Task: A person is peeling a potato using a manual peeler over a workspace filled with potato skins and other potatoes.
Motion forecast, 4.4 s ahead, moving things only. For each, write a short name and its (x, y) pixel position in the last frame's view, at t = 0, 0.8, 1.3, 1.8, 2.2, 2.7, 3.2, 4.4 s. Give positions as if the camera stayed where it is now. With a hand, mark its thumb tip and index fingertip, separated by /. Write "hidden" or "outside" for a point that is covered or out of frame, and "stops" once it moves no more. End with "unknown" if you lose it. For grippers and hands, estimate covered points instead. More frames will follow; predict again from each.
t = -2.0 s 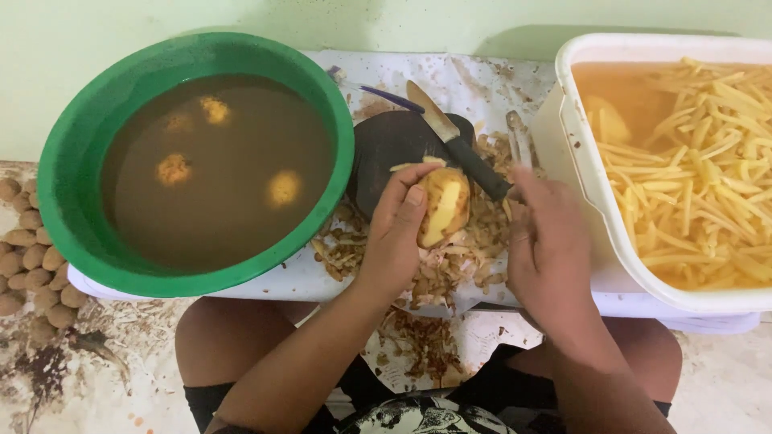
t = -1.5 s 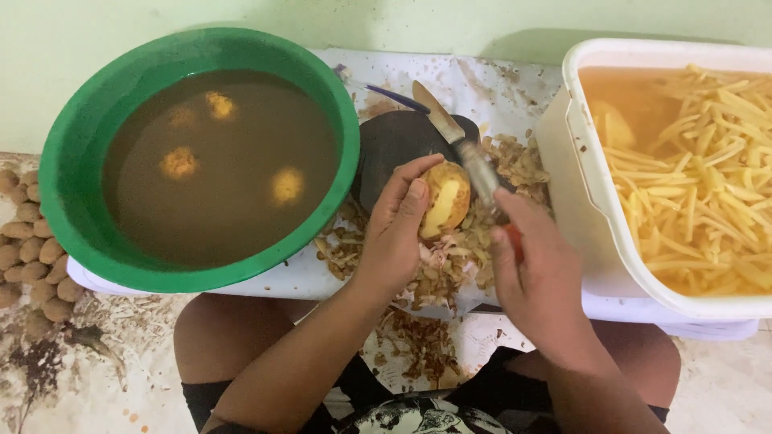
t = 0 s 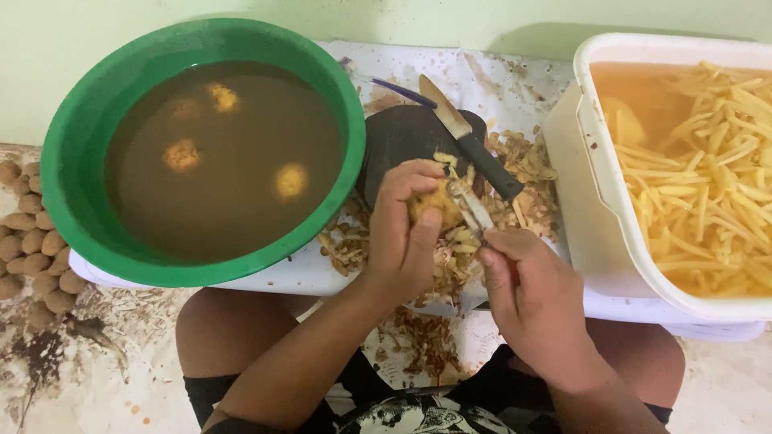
partly peeled potato: (435, 205) (433, 199) (452, 221) (422, 194) (408, 194) (457, 229) (430, 205) (454, 228)
metal peeler with red handle: (478, 219) (475, 222) (500, 187) (460, 217) (443, 241) (487, 199) (465, 240) (487, 199)
left hand: (431, 209)/(436, 186) (412, 197)/(421, 182) (421, 225)/(438, 203) (392, 168)/(408, 166) (369, 170)/(395, 162) (432, 203)/(450, 187) (397, 179)/(419, 166) (419, 201)/(448, 190)
right hand: (490, 258)/(492, 238) (485, 256)/(488, 241) (517, 227)/(490, 199) (471, 248)/(476, 223) (457, 271)/(460, 249) (494, 234)/(501, 214) (475, 261)/(489, 231) (487, 238)/(494, 220)

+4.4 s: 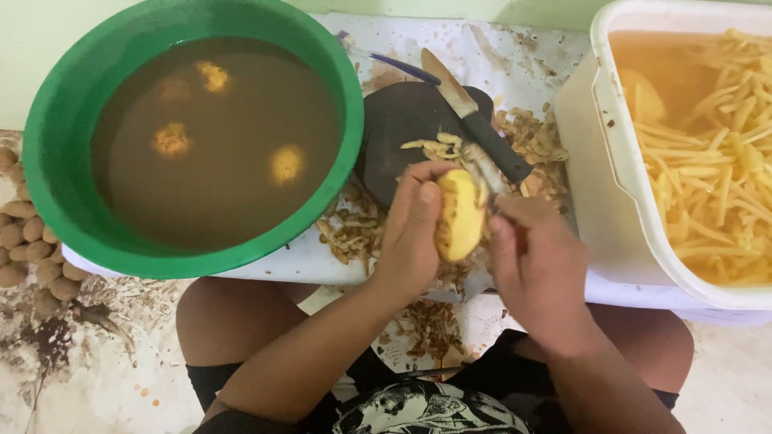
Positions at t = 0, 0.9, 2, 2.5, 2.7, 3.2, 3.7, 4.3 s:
partly peeled potato: (460, 215) (441, 205) (451, 230) (444, 216) (442, 213) (429, 202) (460, 244) (413, 169)
metal peeler with red handle: (495, 183) (472, 201) (479, 191) (512, 173) (520, 169) (464, 234) (496, 183) (451, 216)
left hand: (422, 186)/(453, 174) (402, 183)/(431, 164) (422, 222)/(437, 211) (411, 213)/(430, 201) (409, 209)/(425, 200) (417, 206)/(420, 190) (446, 257)/(447, 242) (384, 153)/(406, 143)
right hand: (495, 224)/(502, 206) (478, 238)/(478, 221) (489, 219)/(484, 211) (528, 219)/(510, 176) (531, 221)/(514, 172) (479, 276)/(481, 256) (509, 217)/(505, 179) (464, 249)/(469, 228)

